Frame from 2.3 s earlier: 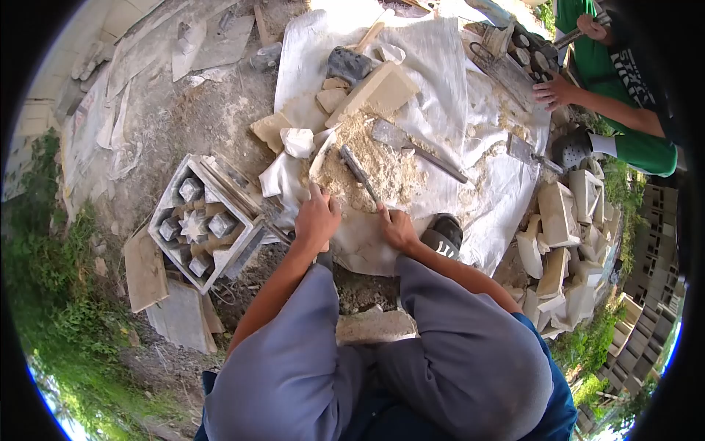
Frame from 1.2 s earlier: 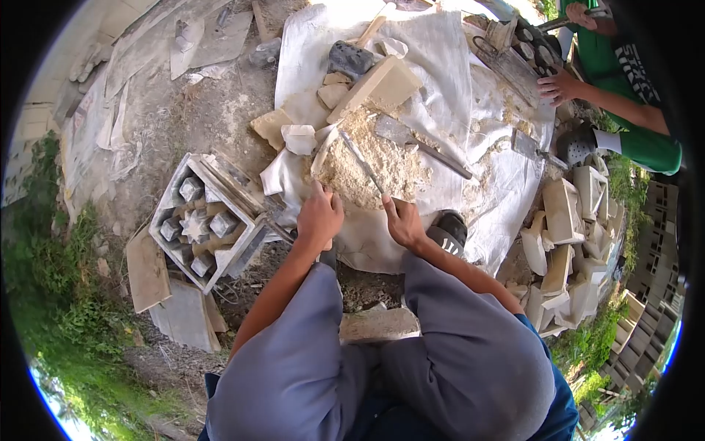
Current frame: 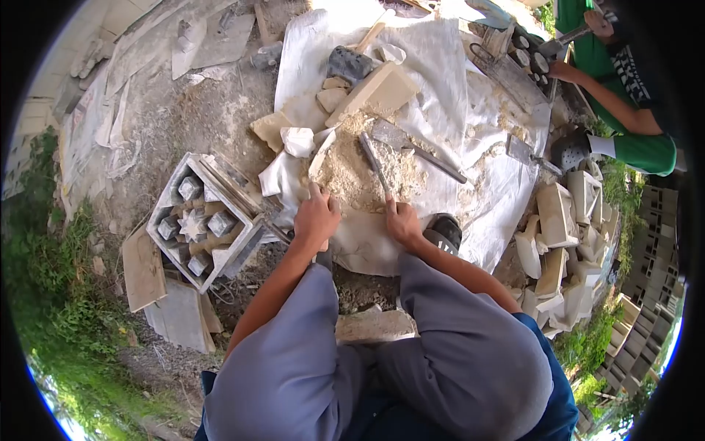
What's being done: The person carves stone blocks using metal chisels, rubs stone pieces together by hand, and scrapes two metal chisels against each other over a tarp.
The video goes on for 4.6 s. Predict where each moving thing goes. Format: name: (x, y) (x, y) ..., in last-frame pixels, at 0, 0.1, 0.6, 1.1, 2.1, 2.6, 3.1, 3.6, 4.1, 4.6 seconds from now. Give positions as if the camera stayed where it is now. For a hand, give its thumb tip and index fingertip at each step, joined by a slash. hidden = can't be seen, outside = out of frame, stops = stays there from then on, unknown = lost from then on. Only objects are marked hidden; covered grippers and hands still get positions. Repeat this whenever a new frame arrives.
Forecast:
dark flat-bladed metal chisel with long handle: (381, 176) (378, 177) (364, 181) (359, 181) (366, 178) (369, 171) (376, 171) (379, 171) (379, 172) (396, 162)
right hand: (388, 195)/(395, 216) (389, 194)/(395, 215) (378, 199)/(385, 218) (375, 199)/(386, 219) (380, 196)/(392, 218) (384, 188)/(393, 211) (385, 190)/(394, 212) (385, 192)/(388, 213) (385, 191)/(391, 213) (413, 184)/(422, 191)

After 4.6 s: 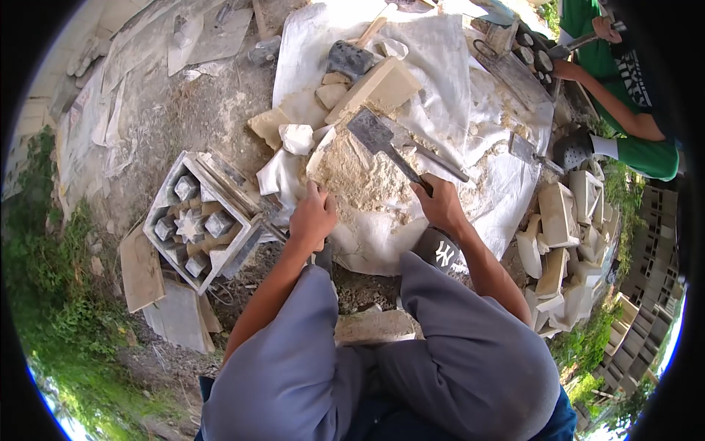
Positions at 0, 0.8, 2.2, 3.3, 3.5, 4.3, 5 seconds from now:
dark flat-bladed metal chisel with long handle: (398, 161) (408, 166) (346, 184) (348, 201) (357, 189) (350, 181) (363, 180)
dusty flat-bladed metal chisel with thick handle: (421, 150) (421, 150) (423, 148) (401, 192) (406, 174) (403, 173) (411, 176)
left hand: (329, 198)/(313, 189) (320, 203)/(305, 186) (352, 200)/(346, 198) (347, 196)/(346, 220) (350, 200)/(347, 224) (351, 194)/(355, 218) (362, 190)/(361, 220)
right hand: (415, 184)/(425, 191) (444, 192)/(453, 199) (434, 165)/(440, 151) (415, 208)/(422, 204) (417, 188)/(424, 193) (407, 187)/(408, 207) (410, 189)/(407, 210)

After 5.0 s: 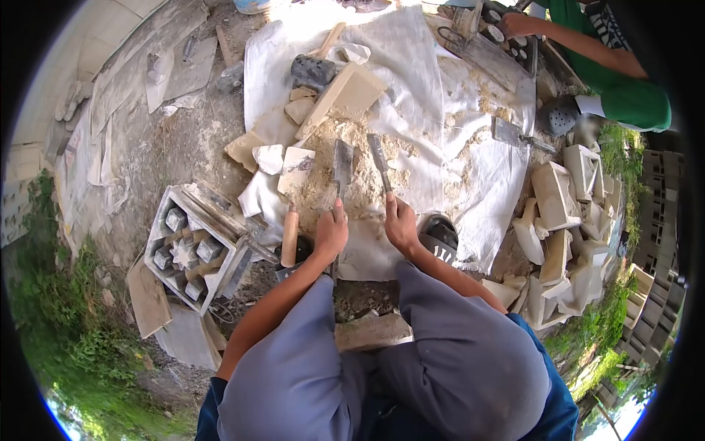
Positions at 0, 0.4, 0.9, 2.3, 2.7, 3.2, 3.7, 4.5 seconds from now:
dark flat-bladed metal chisel with long handle: (339, 191) (344, 186) (356, 183) (356, 183) (356, 183) (352, 187) (349, 190) (336, 190)
left hand: (339, 201)/(343, 230) (347, 196)/(345, 217) (359, 195)/(356, 211) (359, 194)/(359, 211) (358, 195)/(357, 210) (354, 199)/(353, 220) (353, 201)/(352, 220) (336, 201)/(339, 220)

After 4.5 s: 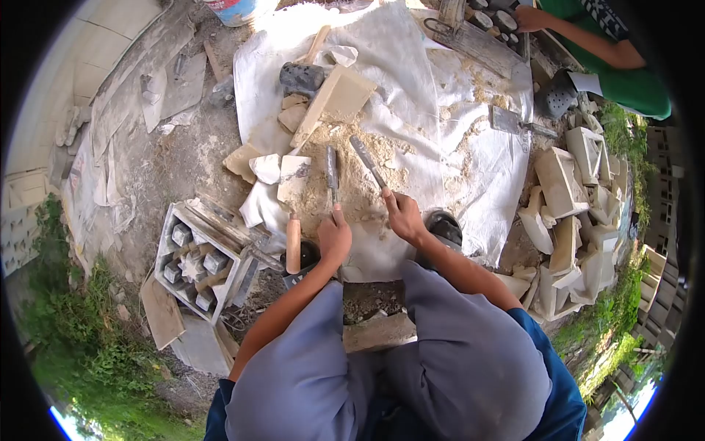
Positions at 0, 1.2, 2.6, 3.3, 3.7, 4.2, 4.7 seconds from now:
dark flat-bladed metal chisel with long handle: (334, 194) (335, 215) (351, 203) (339, 205) (344, 204) (340, 207) (342, 212)
dusty flat-bladed metal chisel with thick handle: (378, 178) (382, 197) (405, 185) (370, 190) stops
left hand: (335, 205)/(339, 223) (339, 229)/(344, 240) (354, 215)/(357, 227) (341, 217)/(347, 236) (345, 216)/(348, 234) (344, 217)/(349, 235) (346, 224)/(351, 240)
right hand: (386, 189)/(392, 210) (392, 211)/(396, 229) (411, 200)/(409, 223) (378, 201)/(383, 220) (380, 208)/(385, 228) (383, 202)/(389, 222) (388, 207)/(394, 226)

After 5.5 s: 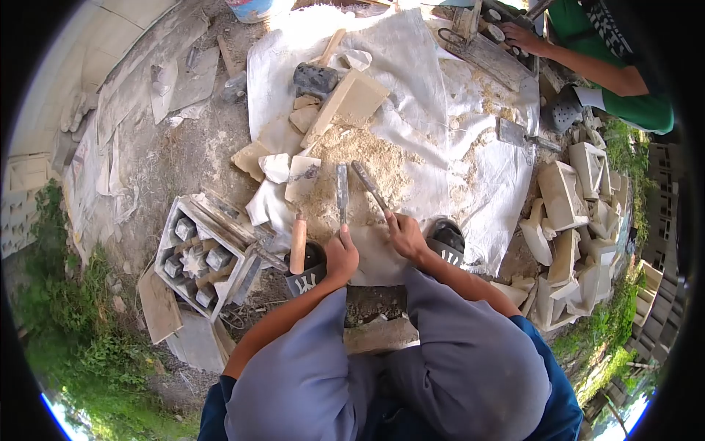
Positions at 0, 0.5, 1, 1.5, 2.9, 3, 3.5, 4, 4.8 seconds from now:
dark flat-bladed metal chisel with long handle: (343, 215) (341, 216) (337, 218) (336, 216) (340, 221) (339, 221) (344, 210) (347, 206) (362, 196)
dusty flat-bladed metal chisel with thick handle: (378, 200) (378, 206) (376, 205) (373, 208) (378, 207) (380, 206) (386, 202) (394, 199) (404, 190)
left hand: (348, 226)/(352, 243) (347, 227)/(350, 243) (341, 230)/(347, 245) (340, 228)/(347, 243) (341, 232)/(346, 247) (343, 234)/(347, 250) (346, 223)/(349, 240) (351, 219)/(354, 237) (363, 206)/(365, 228)
right hand: (388, 212)/(395, 230) (389, 216)/(396, 233) (386, 215)/(395, 234) (384, 215)/(390, 233) (387, 221)/(394, 238) (387, 217)/(393, 234) (390, 213)/(396, 230) (397, 212)/(398, 228) (408, 205)/(407, 225)

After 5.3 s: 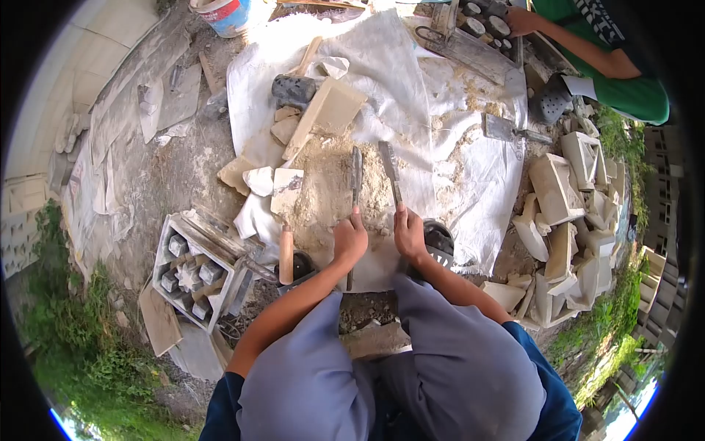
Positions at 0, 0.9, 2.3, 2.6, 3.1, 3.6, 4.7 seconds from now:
dark flat-bladed metal chisel with long handle: (356, 197) (354, 189) (361, 192) (362, 197) (356, 198) (344, 204) (327, 205)
dusty flat-bladed metal chisel with thick handle: (395, 190) (385, 186) (395, 194) (399, 195) (392, 188) (379, 189) (357, 190)
left hand: (358, 208)/(359, 227) (358, 201)/(359, 216) (363, 202)/(361, 218) (362, 203)/(360, 221) (358, 208)/(358, 222) (349, 217)/(349, 231) (329, 213)/(333, 226)
right hand: (397, 204)/(397, 225) (395, 195)/(395, 214) (401, 209)/(397, 226) (404, 210)/(399, 230) (400, 203)/(399, 222) (391, 199)/(394, 219) (368, 198)/(377, 220)

